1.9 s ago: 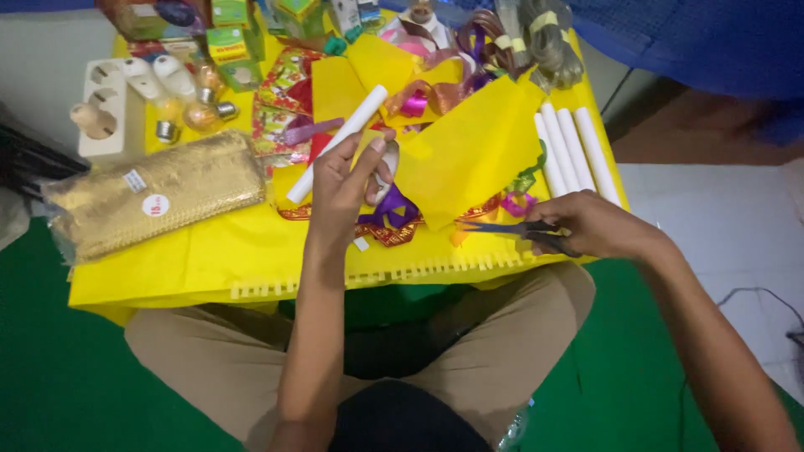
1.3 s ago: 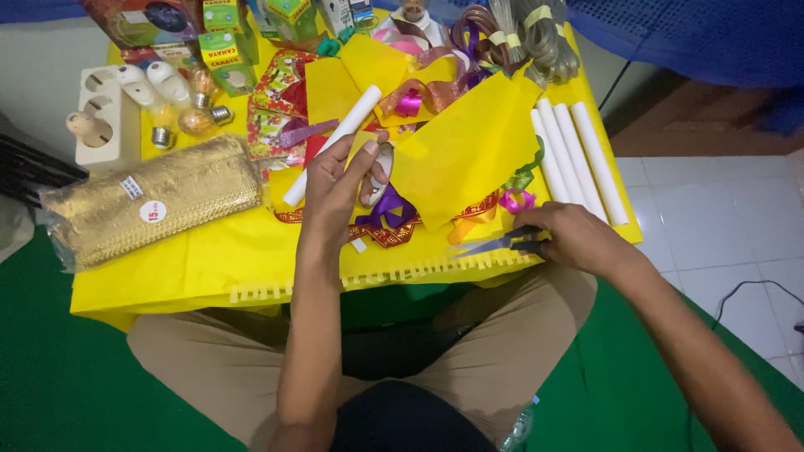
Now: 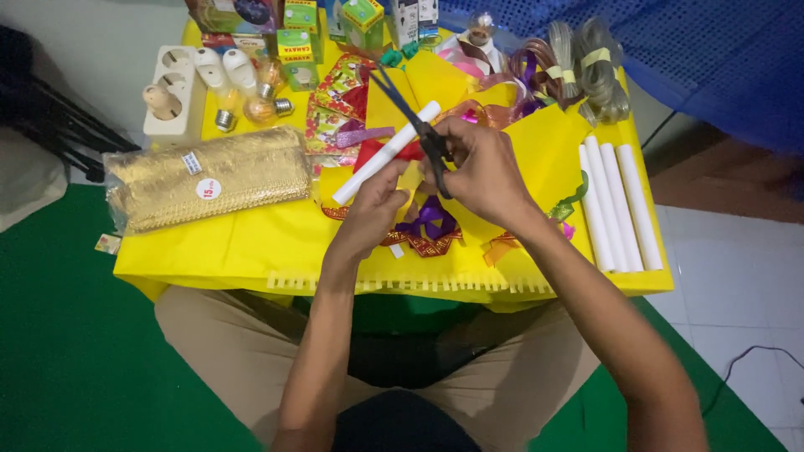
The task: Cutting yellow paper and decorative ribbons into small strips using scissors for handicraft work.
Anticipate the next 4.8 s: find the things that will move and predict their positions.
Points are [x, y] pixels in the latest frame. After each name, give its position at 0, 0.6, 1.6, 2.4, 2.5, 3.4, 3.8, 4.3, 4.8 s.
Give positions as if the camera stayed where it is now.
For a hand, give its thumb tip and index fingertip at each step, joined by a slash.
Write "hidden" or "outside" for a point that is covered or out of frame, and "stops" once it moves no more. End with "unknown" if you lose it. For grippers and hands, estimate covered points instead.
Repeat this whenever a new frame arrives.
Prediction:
black-handled scissors: [422, 131] [471, 198] [473, 191] [481, 189] [480, 190] [463, 121] [371, 191] [213, 258] [229, 234]
roll of yellow-backed tape: [408, 191] [401, 195] [405, 203] [385, 181] [385, 180] [397, 186] [398, 176] [400, 166] [400, 167]
left hand: [398, 188]/[418, 164] [407, 170]/[426, 179] [410, 174]/[428, 180] [415, 169]/[415, 164] [413, 173]/[415, 166] [403, 158]/[407, 155] [387, 163]/[399, 146] [402, 167]/[406, 134] [399, 178]/[409, 134]
right hand: [413, 175]/[422, 147] [469, 237]/[476, 220] [471, 222]/[473, 212] [514, 207]/[497, 181] [516, 212]/[499, 185] [417, 154]/[431, 131] [352, 227]/[335, 172] [260, 273]/[241, 259] [263, 258]/[259, 233]

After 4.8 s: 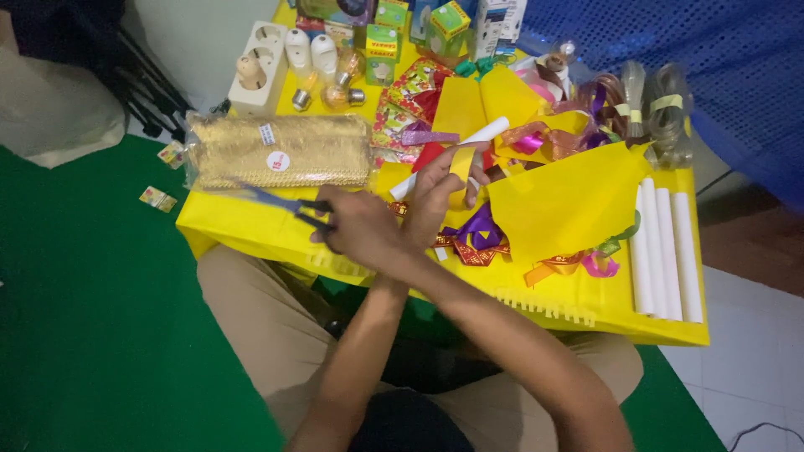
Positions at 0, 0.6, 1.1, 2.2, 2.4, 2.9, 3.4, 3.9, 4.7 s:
black-handled scissors: [294, 207] [473, 143] [487, 122] [522, 200] [522, 200] [523, 196] [525, 200] [532, 199] [483, 160]
roll of yellow-backed tape: [466, 173] [465, 190] [467, 186] [457, 197] [457, 198] [457, 201] [448, 168] [439, 161] [438, 183]
left hand: [463, 183]/[480, 144] [467, 195]/[490, 162] [467, 185]/[483, 169] [472, 167]/[482, 177] [471, 167]/[482, 177] [472, 171]/[483, 180] [474, 162]/[471, 161] [460, 148]/[461, 147] [470, 153]/[468, 137]
right hand: [321, 235]/[321, 211] [486, 172]/[486, 140] [494, 167]/[492, 134] [515, 237]/[518, 224] [513, 237]/[516, 225] [518, 229]/[520, 219] [549, 227]/[536, 196] [537, 229]/[533, 203] [472, 163]/[457, 136]

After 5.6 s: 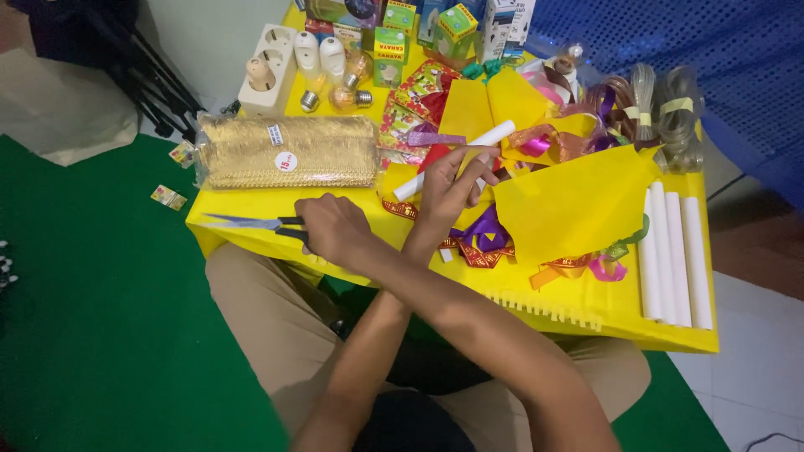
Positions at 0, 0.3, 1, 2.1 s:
black-handled scissors: [274, 225] [276, 196] [322, 173] [423, 182]
roll of yellow-backed tape: [475, 176] [477, 180] [473, 176] [377, 68]
left hand: [487, 157]/[498, 151] [490, 159]/[500, 154] [469, 177]/[491, 151] [400, 58]/[397, 39]
right hand: [304, 245]/[302, 230] [301, 229]/[299, 209] [342, 209]/[335, 172] [458, 199]/[457, 197]

